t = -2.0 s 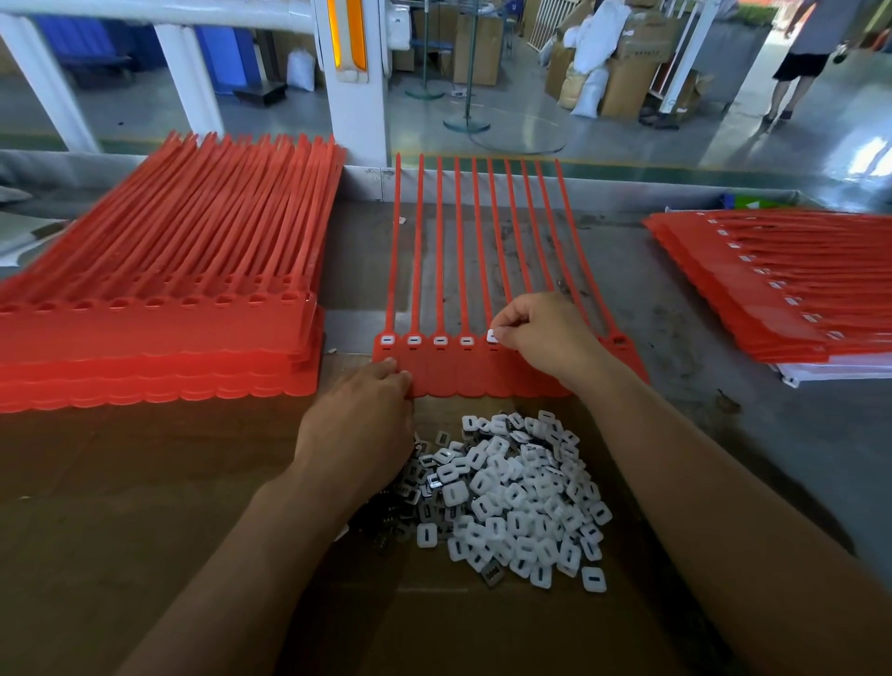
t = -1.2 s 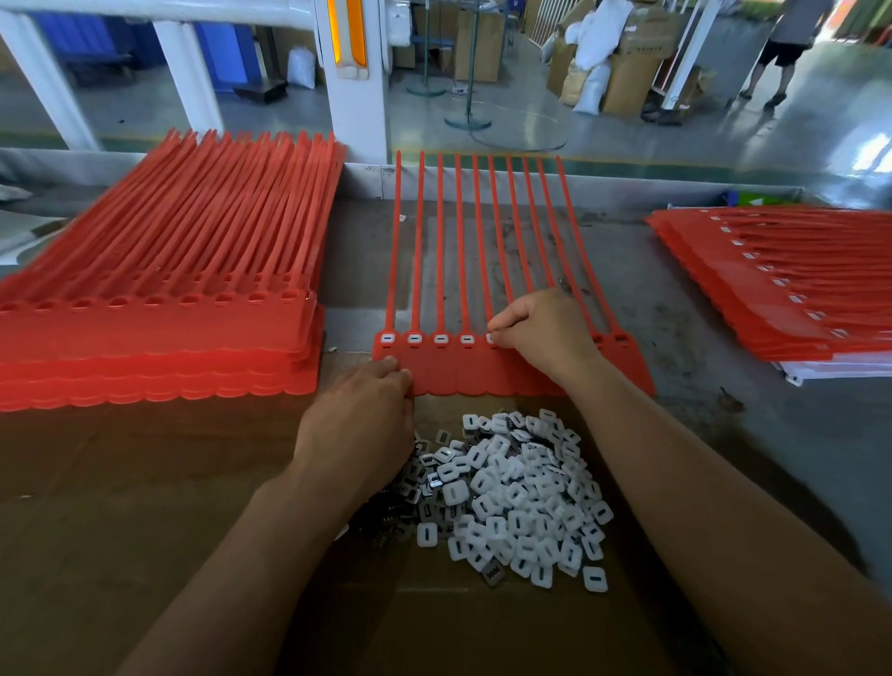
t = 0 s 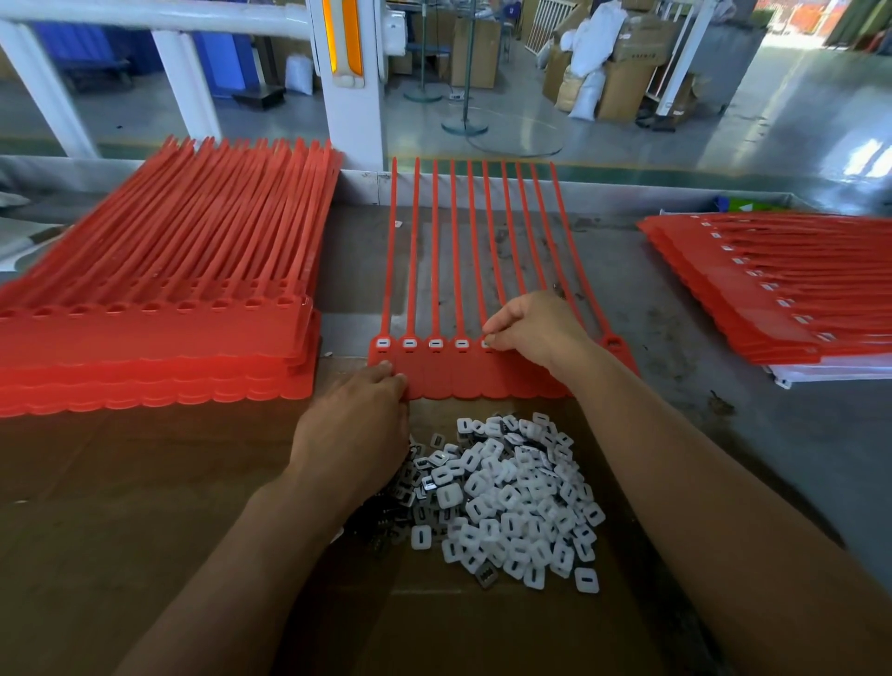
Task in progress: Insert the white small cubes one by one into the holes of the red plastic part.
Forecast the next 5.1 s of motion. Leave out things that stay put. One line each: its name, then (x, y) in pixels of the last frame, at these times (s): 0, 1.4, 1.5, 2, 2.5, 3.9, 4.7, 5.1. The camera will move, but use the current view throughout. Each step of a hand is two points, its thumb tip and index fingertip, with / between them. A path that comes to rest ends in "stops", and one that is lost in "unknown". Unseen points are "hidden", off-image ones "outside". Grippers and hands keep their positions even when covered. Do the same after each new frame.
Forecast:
small white square insert: hidden (530, 346) (525, 337) (510, 343) stops
small white square insert: hidden hidden hidden hidden hidden (519, 419) (544, 335) (537, 339)
right hand: (483, 340)/(480, 333) (518, 347)/(513, 344) (520, 333)/(506, 330) (506, 335)/(502, 336) (503, 341)/(499, 331) (502, 422)/(514, 419) (546, 331)/(532, 320) (536, 331)/(522, 326)

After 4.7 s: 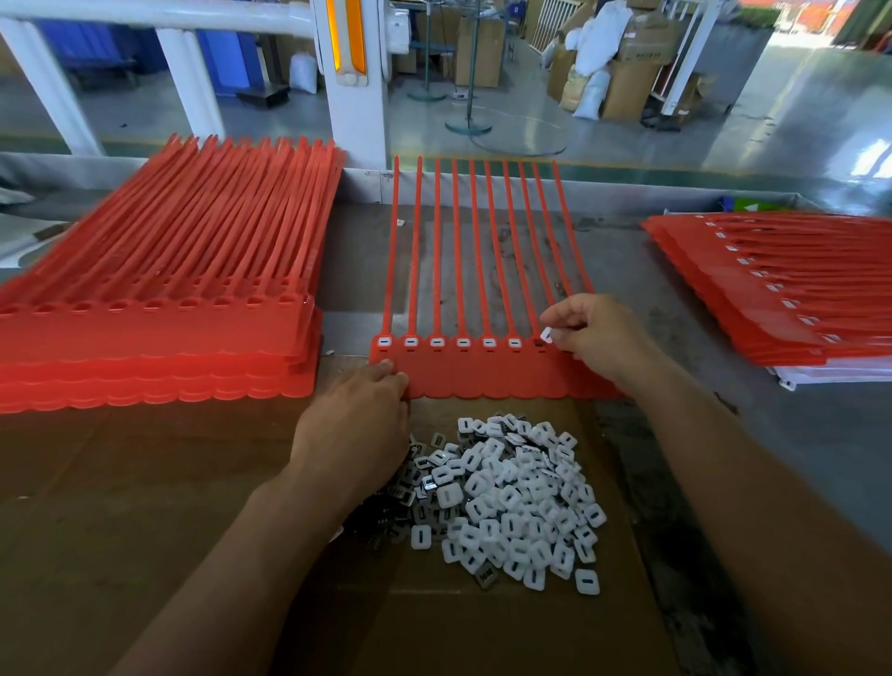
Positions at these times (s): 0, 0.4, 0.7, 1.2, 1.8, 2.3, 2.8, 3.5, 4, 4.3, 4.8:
small white square insert: hidden hidden hidden hidden hidden hidden (513, 410) (575, 332) (563, 340) stops
right hand: (548, 331)/(534, 320) (538, 330)/(524, 326) (542, 325)/(541, 324) (539, 332)/(540, 337) (534, 343)/(537, 331) (498, 409)/(494, 402) (499, 413)/(506, 406) (567, 327)/(567, 322) (559, 331)/(556, 331) (557, 335)/(555, 334) (553, 340)/(555, 330)

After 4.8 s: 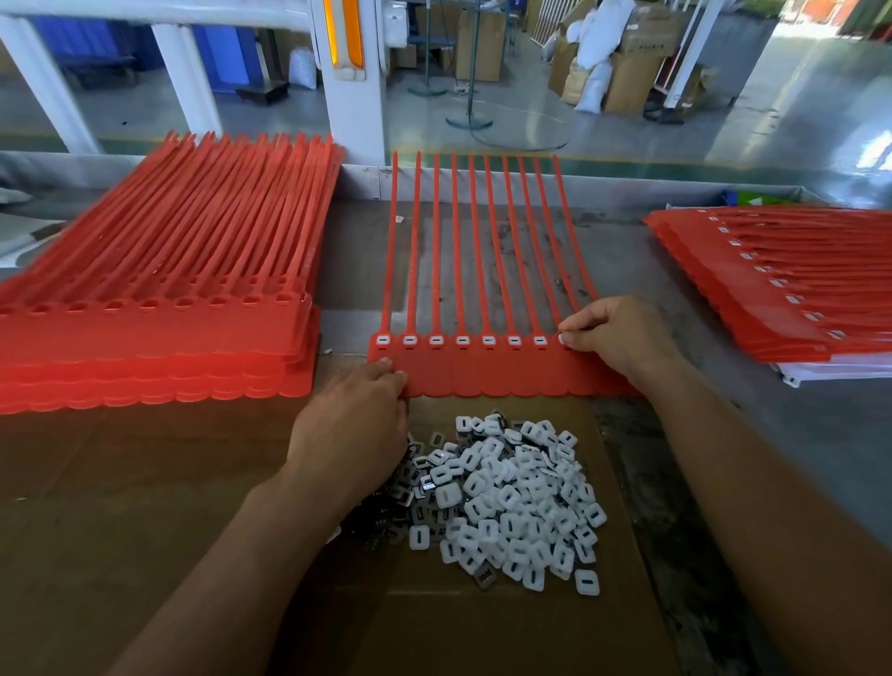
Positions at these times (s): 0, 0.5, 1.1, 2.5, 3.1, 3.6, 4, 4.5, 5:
right hand: (554, 337)/(556, 327) (553, 342)/(565, 325) (567, 324)/(564, 321) (587, 336)/(585, 333) (584, 329)/(581, 327) (578, 339)/(578, 325) (580, 341)/(580, 327) (564, 341)/(561, 334) (513, 434)/(523, 428)

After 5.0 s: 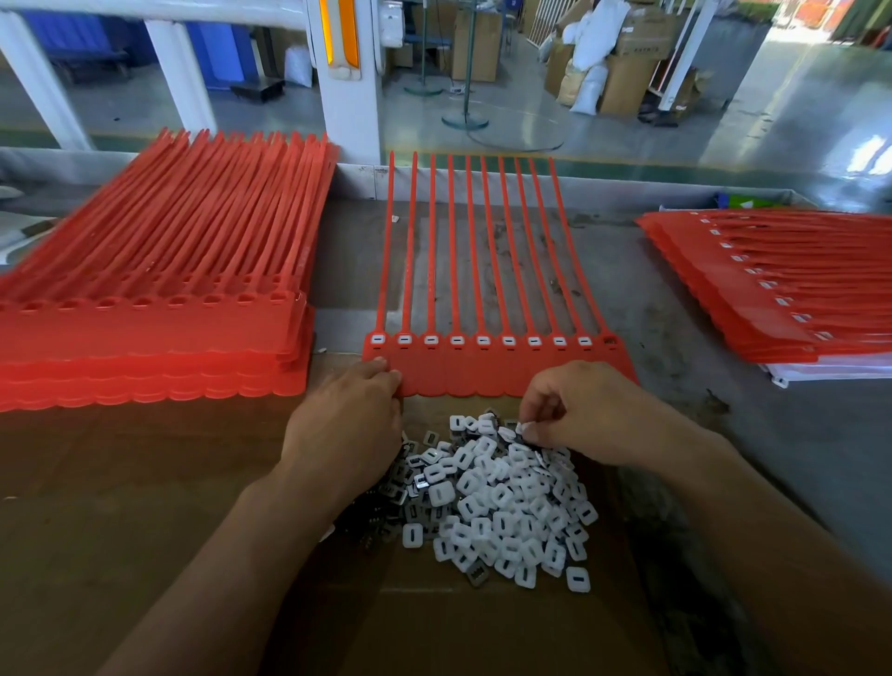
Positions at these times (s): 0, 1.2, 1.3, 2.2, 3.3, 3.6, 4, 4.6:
small white square insert: (525, 429) (610, 337) (617, 330) (652, 342) (651, 359) stops
small white square insert: hidden hidden hidden hidden (567, 429) (607, 337) (616, 328) (611, 339)
right hand: (508, 433)/(518, 427) (603, 333)/(603, 324) (614, 329)/(614, 323) (654, 335)/(638, 335) (557, 437)/(566, 426) (601, 334)/(597, 329) (618, 325)/(609, 321) (608, 336)/(606, 338)

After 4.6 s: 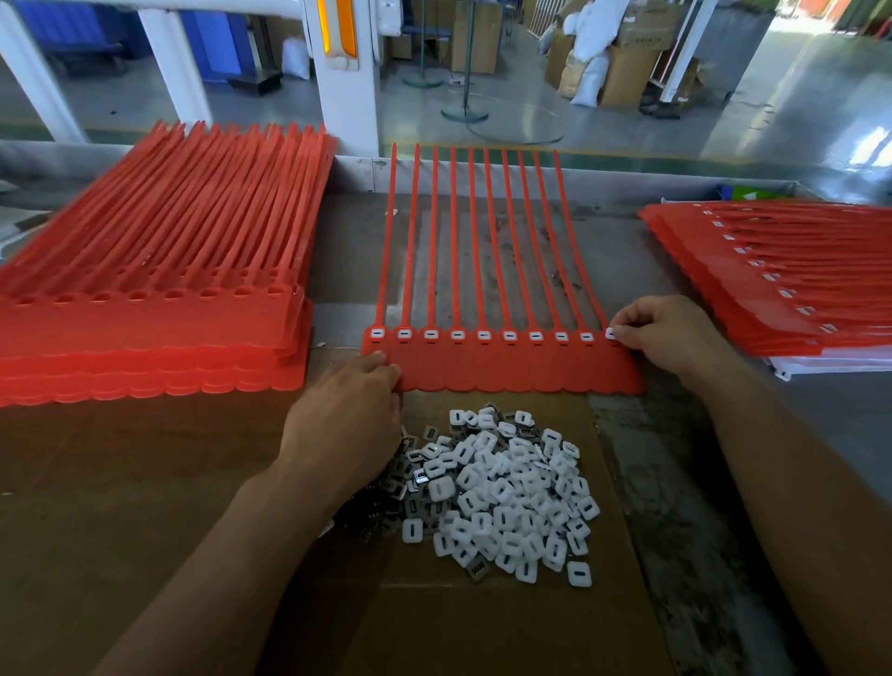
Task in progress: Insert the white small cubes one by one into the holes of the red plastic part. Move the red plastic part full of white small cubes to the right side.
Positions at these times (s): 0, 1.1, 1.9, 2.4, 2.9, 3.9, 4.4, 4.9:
red plastic seal strip: (479, 337) (479, 337) (479, 337) (480, 338) (476, 310) (478, 257) (485, 261) (485, 261)
small white square insert: (610, 333) (611, 337) (593, 259) stops
left hand: (394, 382)/(401, 363) (396, 379)/(401, 353) (393, 381)/(400, 355) (395, 381)/(400, 357) (392, 381)/(389, 331) (391, 377)/(393, 365) unknown
right hand: (607, 330)/(606, 332) (607, 339)/(607, 334) (614, 323)/(606, 320) (596, 354)/(602, 339) (592, 320)/(598, 286) (552, 274)/(560, 249) (238, 299)/(295, 322) (293, 293)/(289, 281)

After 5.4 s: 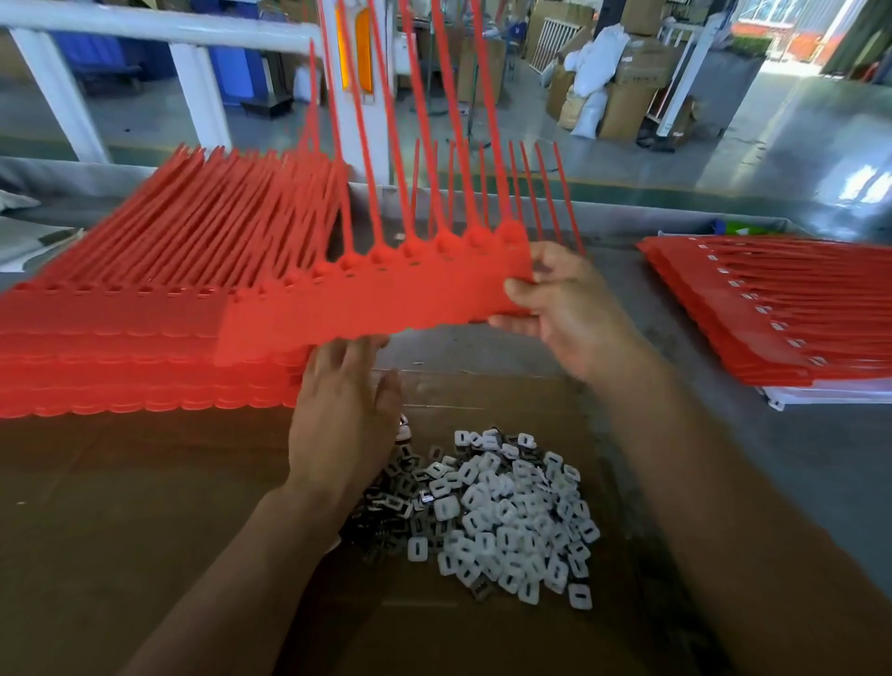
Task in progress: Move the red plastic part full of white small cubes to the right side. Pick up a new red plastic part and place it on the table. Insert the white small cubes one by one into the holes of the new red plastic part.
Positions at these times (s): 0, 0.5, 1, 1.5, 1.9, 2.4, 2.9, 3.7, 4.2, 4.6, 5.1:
red plastic seal strip: (383, 256) (492, 338) (498, 347) stops
left hand: (389, 370)/(383, 332) (386, 382)/(368, 352) (393, 397)/(398, 370) (359, 398)/(400, 364) (353, 395)/(372, 321) (368, 408)/(411, 364) (393, 412)/(419, 364) (394, 415)/(424, 365) (396, 412)/(420, 363) stops
right hand: (498, 286)/(499, 258) (602, 359)/(600, 341) (601, 380)/(621, 358) (449, 400)/(428, 392) (411, 391)/(390, 386) (418, 399)/(412, 390) (405, 323)/(397, 329) (395, 335)/(396, 329) (399, 337)/(397, 332) (430, 436)/(423, 425) (429, 437)/(434, 425)

